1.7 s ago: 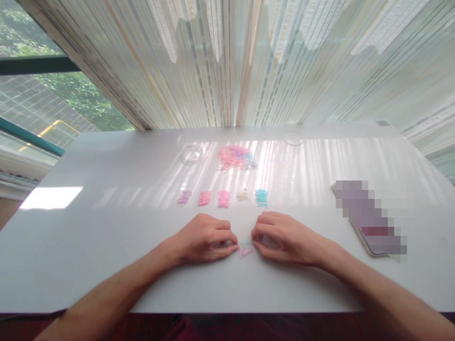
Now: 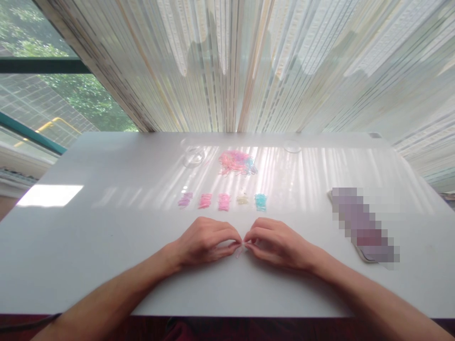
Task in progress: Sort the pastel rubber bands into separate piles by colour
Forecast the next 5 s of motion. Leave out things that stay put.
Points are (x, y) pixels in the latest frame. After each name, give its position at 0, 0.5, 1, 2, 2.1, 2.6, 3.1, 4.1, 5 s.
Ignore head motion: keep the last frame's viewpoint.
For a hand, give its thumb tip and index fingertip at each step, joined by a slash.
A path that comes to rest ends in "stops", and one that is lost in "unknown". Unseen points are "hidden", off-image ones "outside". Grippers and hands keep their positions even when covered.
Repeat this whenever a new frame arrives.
pink paper clip: (242, 244) (242, 241) (241, 241) (240, 235) (240, 235) (240, 236) (241, 238) (239, 235) (223, 207)
left hand: (236, 243)/(240, 246) (236, 241)/(238, 243) (236, 243)/(236, 244) (235, 237)/(237, 238) (235, 237)/(237, 238) (235, 238)/(237, 238) (236, 238)/(237, 239) (234, 236)/(237, 235) (215, 206)/(218, 208)
right hand: (250, 245)/(245, 246) (252, 241)/(248, 243) (253, 239)/(249, 241) (253, 238)/(250, 241) (253, 239)/(251, 241) (252, 240)/(250, 242) (252, 239)/(250, 243) (254, 235)/(252, 239) (254, 236)/(253, 239)

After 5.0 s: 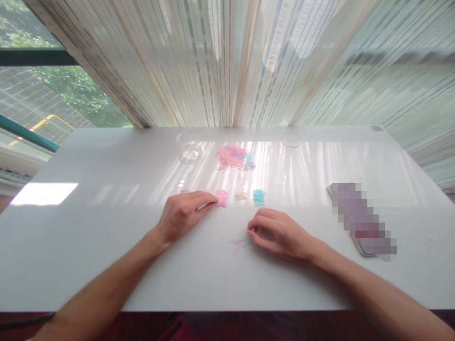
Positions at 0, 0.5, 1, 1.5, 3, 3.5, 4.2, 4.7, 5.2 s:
pink paper clip: (247, 230) (246, 230) (246, 230) (246, 230) (238, 228) (220, 208) stops
left hand: (212, 202)/(215, 204) (213, 201)/(216, 201) (214, 207)/(218, 208) (216, 207)/(215, 209) (229, 227)/(232, 230) (214, 208)/(216, 211) (217, 211)/(218, 210) (217, 209)/(217, 211) (215, 208)/(215, 209)

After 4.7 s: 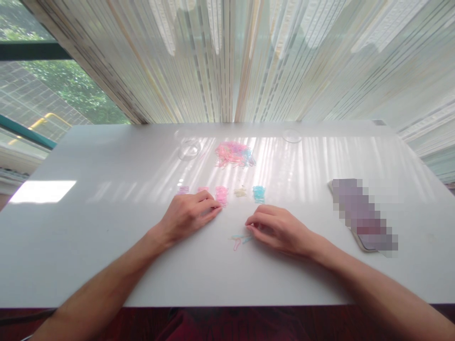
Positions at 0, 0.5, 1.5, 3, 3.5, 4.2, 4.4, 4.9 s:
blue paper clip: (246, 239) (246, 239) (246, 239) (245, 238) (250, 226) (244, 227) stops
left hand: (217, 206)/(217, 208) (215, 205)/(215, 206) (214, 204)/(213, 207) (233, 236)/(232, 236) (237, 240)/(238, 230) (239, 230)/(240, 228) stops
right hand: (251, 227)/(248, 230) (251, 227)/(248, 230) (252, 227)/(248, 230) (252, 239)/(253, 243) (255, 224)/(255, 228) (250, 229)/(248, 230) (250, 228)/(248, 230) (254, 227)/(252, 231)

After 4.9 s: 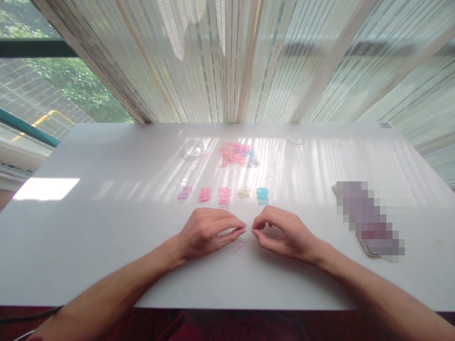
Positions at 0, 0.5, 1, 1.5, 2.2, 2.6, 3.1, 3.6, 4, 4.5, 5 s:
blue paper clip: (250, 229) (252, 230) (253, 231) (266, 204) (265, 202) (263, 201) (263, 201) hidden hidden hidden hidden
blue paper clip: (245, 238) (245, 238) (245, 238) (245, 238) (245, 238) (245, 238) (250, 231) (270, 199) (266, 202) stops
left hand: (241, 230)/(243, 230) (241, 230)/(243, 232) (240, 231)/(242, 232) (237, 242)/(238, 237) (233, 233)/(233, 234) (233, 232)/(234, 233) (235, 233)/(236, 234) (234, 234)/(236, 235) (235, 233)/(236, 233) (233, 232)/(234, 234) (235, 237)/(236, 239)
right hand: (258, 229)/(256, 233) (258, 229)/(258, 234) (260, 229)/(259, 235) (275, 206)/(271, 210) (275, 204)/(272, 206) (258, 230)/(255, 227) (256, 232)/(252, 236) (278, 200)/(275, 203) (273, 201)/(272, 204) (269, 217)/(267, 216) (251, 245)/(252, 247)

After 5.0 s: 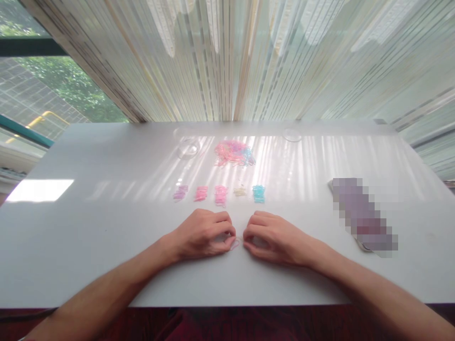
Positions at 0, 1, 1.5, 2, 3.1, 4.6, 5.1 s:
yellow paper clip: (243, 241) (239, 230) (239, 224) (243, 195) (239, 194) stops
left hand: (231, 234)/(232, 236) (230, 227)/(231, 228) (229, 223)/(230, 225) (233, 239)/(232, 236) stops
right hand: (247, 243)/(248, 245) (244, 234)/(242, 234) (247, 224)/(246, 228) (251, 197)/(250, 201) (248, 193)/(249, 195) (241, 194)/(240, 196) (242, 193)/(241, 195)

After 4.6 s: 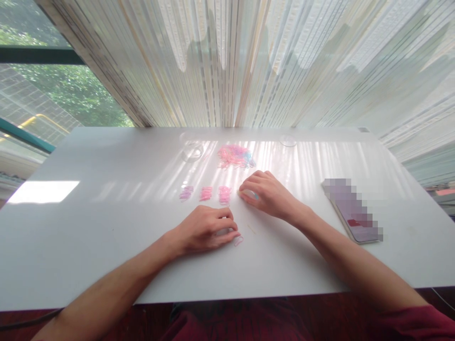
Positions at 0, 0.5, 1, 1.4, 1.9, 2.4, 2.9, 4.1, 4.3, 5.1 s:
yellow paper clip: (252, 229) (252, 229) (252, 229) (252, 229) (252, 229) (252, 229) (252, 229) (242, 214) (246, 200) (244, 197)
left hand: (236, 232)/(234, 232) (237, 233)/(233, 233) (236, 232)/(233, 233) (236, 232)/(233, 234) (235, 232)/(233, 234) (235, 231)/(233, 233) (233, 228)/(235, 230) (233, 215)/(236, 214) (234, 217)/(235, 212) (234, 223)/(235, 222)
right hand: (244, 194)/(243, 197) (244, 193)/(244, 195) (245, 196)/(242, 197) (245, 196)/(243, 197) (244, 198)/(243, 197) (251, 192)/(249, 193) (256, 232)/(263, 235) (250, 213)/(249, 218) (252, 201)/(250, 205) (249, 196)/(249, 200)

